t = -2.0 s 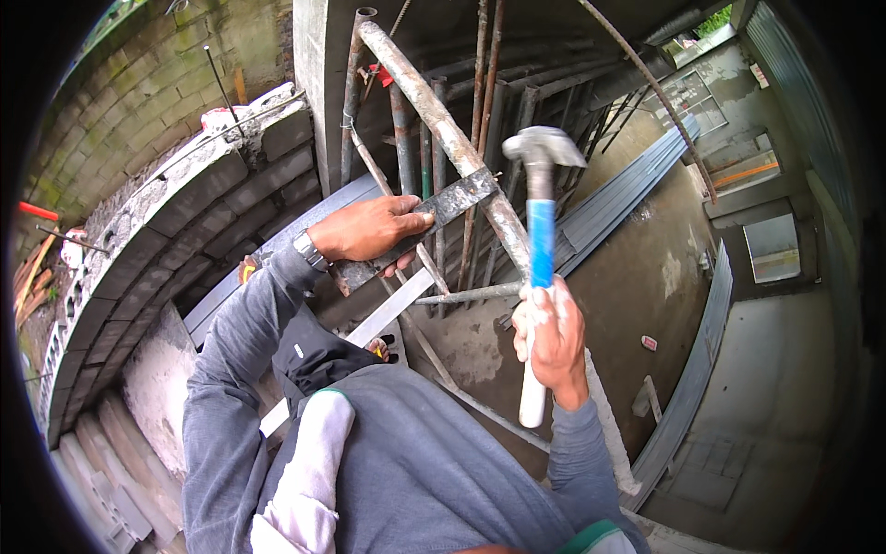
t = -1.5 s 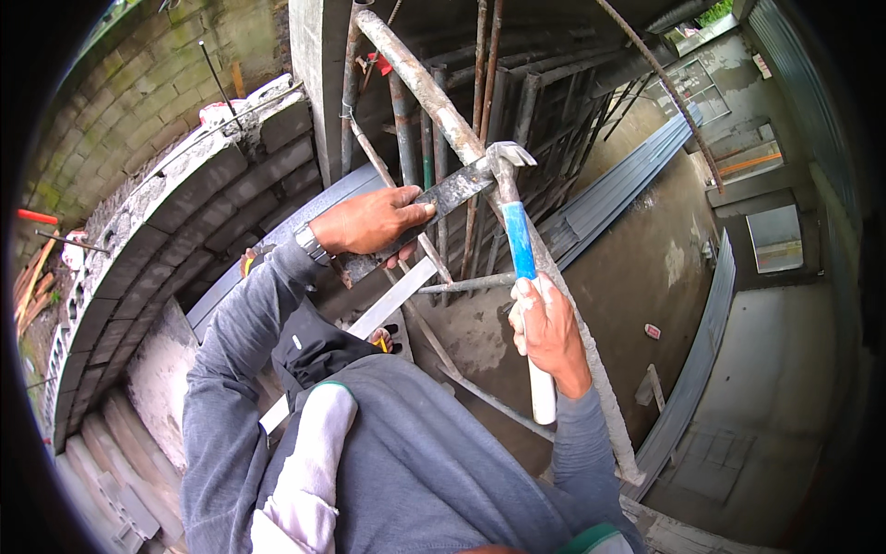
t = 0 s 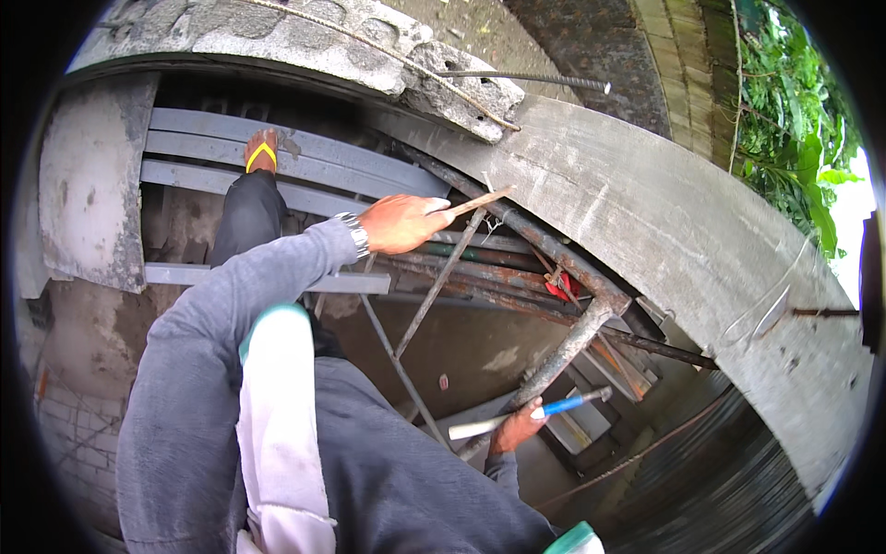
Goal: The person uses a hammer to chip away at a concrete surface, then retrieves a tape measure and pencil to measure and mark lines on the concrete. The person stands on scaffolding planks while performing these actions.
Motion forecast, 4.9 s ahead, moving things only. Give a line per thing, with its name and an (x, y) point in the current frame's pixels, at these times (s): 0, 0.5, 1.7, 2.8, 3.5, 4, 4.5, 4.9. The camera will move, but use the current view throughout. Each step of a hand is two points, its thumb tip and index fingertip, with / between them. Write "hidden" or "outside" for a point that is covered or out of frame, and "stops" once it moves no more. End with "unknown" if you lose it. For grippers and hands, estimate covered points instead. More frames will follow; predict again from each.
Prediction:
claw hammer with blue and white handle: (540, 411) (535, 413) (543, 442) (542, 441) (540, 426) (538, 411) (533, 400) (516, 408)
short cement-stained wooden board: (446, 215) (472, 247) (484, 261) (517, 271) (526, 272) (520, 277) (446, 250) (278, 166)
left hand: (448, 226)/(449, 210) (483, 239)/(463, 243) (493, 255)/(477, 261) (532, 258)/(512, 267) (541, 258)/(516, 259) (539, 267)/(507, 265) (471, 241)/(440, 239) (301, 157)/(277, 155)
right hand: (540, 397)/(541, 399) (537, 399)/(531, 409) (550, 412)/(536, 417) (551, 412)/(535, 416) (543, 404)/(529, 409) (539, 394)/(526, 403) (533, 388)/(522, 397) (524, 398)/(515, 405)

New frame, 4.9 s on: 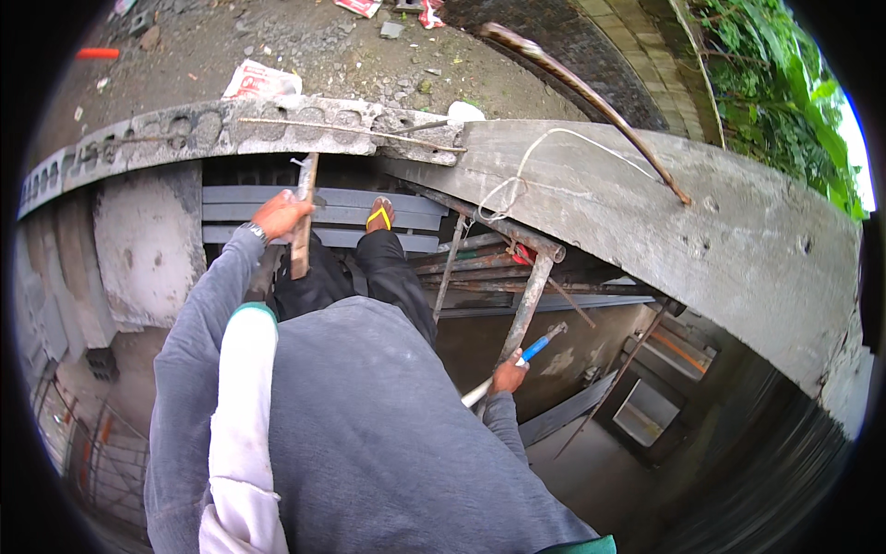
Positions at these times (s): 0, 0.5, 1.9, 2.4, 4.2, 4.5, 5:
claw hammer with blue and white handle: (518, 361) (503, 356) (503, 226) (336, 188) (289, 139) (282, 153) hidden
short cement-stained wooden board: (303, 216) (222, 233) (303, 227) (223, 167) (192, 136) stops
left hand: (314, 209)/(301, 210) (229, 231)/(218, 234) (311, 223)/(289, 216) (235, 165)/(217, 168) (315, 343)/(314, 349) (277, 341)/(281, 343) (192, 364)/(199, 361)
right hand: (520, 349)/(520, 360) (500, 346)/(505, 357) (495, 231)/(502, 238) (350, 198)/(358, 181) (326, 168)/(319, 149) (239, 179)/(245, 169) (173, 209)/(183, 196)

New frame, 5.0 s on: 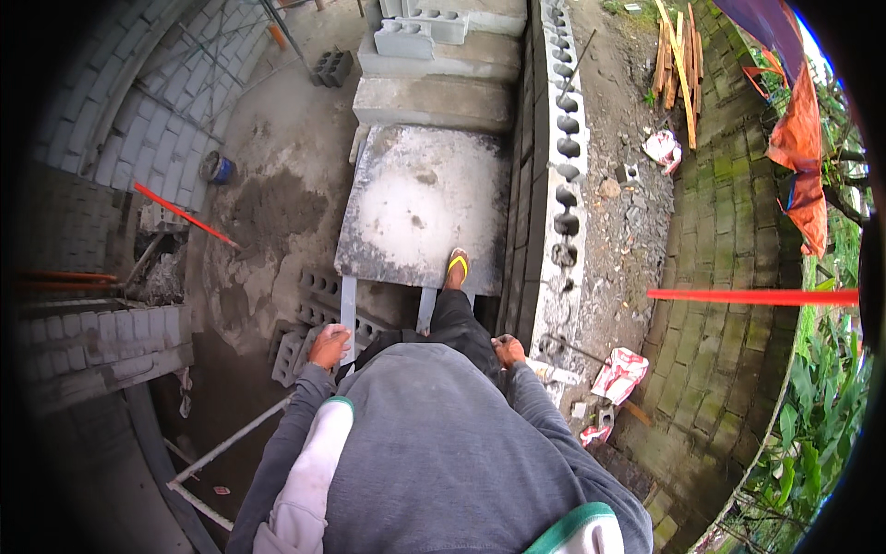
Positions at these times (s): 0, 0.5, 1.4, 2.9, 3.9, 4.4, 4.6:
left hand: (348, 332)/(345, 329) (403, 167)/(399, 171) (399, 19)/(397, 26) outside outside outside outside
right hand: (491, 337)/(496, 343) (525, 281)/(521, 282) (516, 43)/(513, 51) outside outside outside outside

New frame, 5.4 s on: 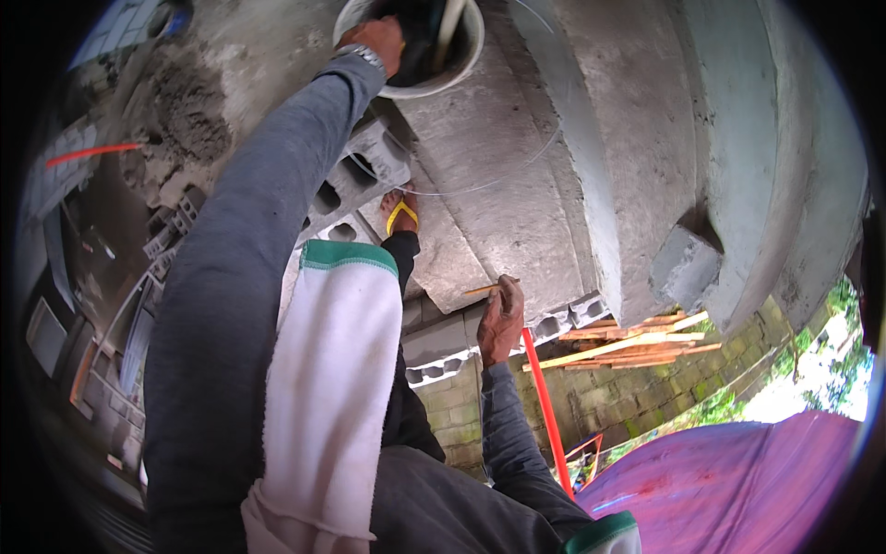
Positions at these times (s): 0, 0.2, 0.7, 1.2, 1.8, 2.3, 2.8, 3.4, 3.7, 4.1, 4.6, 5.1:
yellow tape measure: (399, 47) (344, 43) (299, 396) (303, 418) (308, 393) (268, 420) (225, 415) (215, 413) (223, 412) (217, 426) (217, 432) (219, 442)
orange pencil: (487, 288) (483, 307) hidden hidden hidden (225, 390) (214, 399) (206, 407) (213, 407) (206, 421) (200, 437) (193, 476)
left hand: (388, 45)/(387, 31) (343, 71)/(328, 21) (294, 397)/(291, 383) (297, 419)/(295, 409) (300, 393)/(301, 388) (265, 424)/(264, 416) (225, 420)/(223, 411) (217, 416)/(208, 419) (221, 415)/(219, 413) (211, 433)/(216, 424) (210, 429)/(218, 419) (212, 421)/(213, 415)
right hand: (499, 292)/(505, 281) (494, 286)/(499, 279) (487, 332)/(492, 321) (500, 334)/(493, 325) (299, 215)/(307, 201) (232, 396)/(233, 387) (219, 409)/(224, 398) (213, 413)/(213, 403) (216, 410)/(216, 405) (212, 423)/(212, 421) (206, 438)/(204, 436) (194, 473)/(193, 472)

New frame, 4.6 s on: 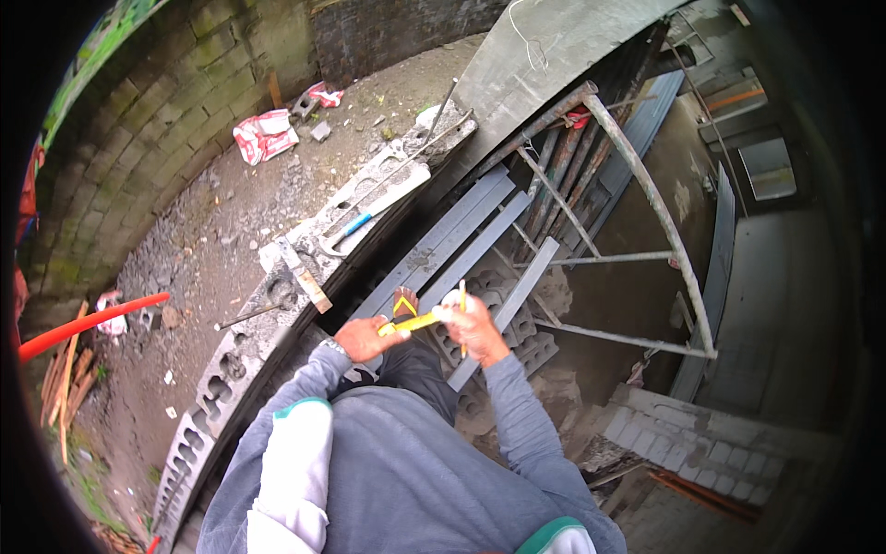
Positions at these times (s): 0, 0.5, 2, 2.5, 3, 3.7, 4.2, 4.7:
yellow tape measure: (377, 334) (390, 272) (596, 187) (574, 95) (561, 71) (549, 72) stops
orange pencil: (462, 317) (654, 119) (505, 96) (483, 49) (481, 45) (482, 49) (487, 61) (504, 61)
left hand: (407, 336)/(383, 327) (423, 280)/(420, 280) (550, 150)/(562, 151) (542, 96)/(548, 92) (530, 78)/(537, 73) stops
right hand: (439, 311)/(448, 310) (636, 132)/(637, 131) (508, 116)/(509, 109) (485, 64)/(490, 60) (474, 58)/(479, 54) (463, 44)/(481, 49) (484, 62)/(489, 62) (500, 65)/(504, 65)

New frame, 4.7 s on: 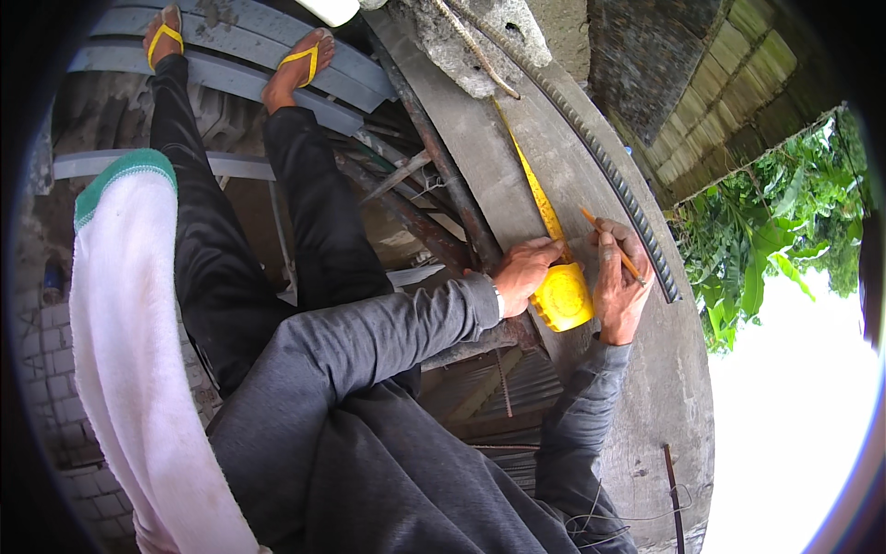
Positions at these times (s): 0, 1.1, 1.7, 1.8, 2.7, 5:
yellow tape measure: (561, 296) (526, 329) (472, 322) (470, 320) (451, 305) (426, 241)
orange pencil: (612, 244) (606, 272) (566, 258) (565, 259) (570, 261) (579, 402)
left hand: (561, 241)/(571, 252) (529, 267)/(541, 281) (476, 259)/(488, 273) (473, 257)/(485, 273) (454, 243)/(466, 257) (450, 249)/(450, 240)
right hand: (608, 236)/(603, 229) (595, 250)/(592, 248) (556, 242)/(563, 240) (555, 242)/(562, 241) (560, 241)/(566, 238) (598, 376)/(593, 347)

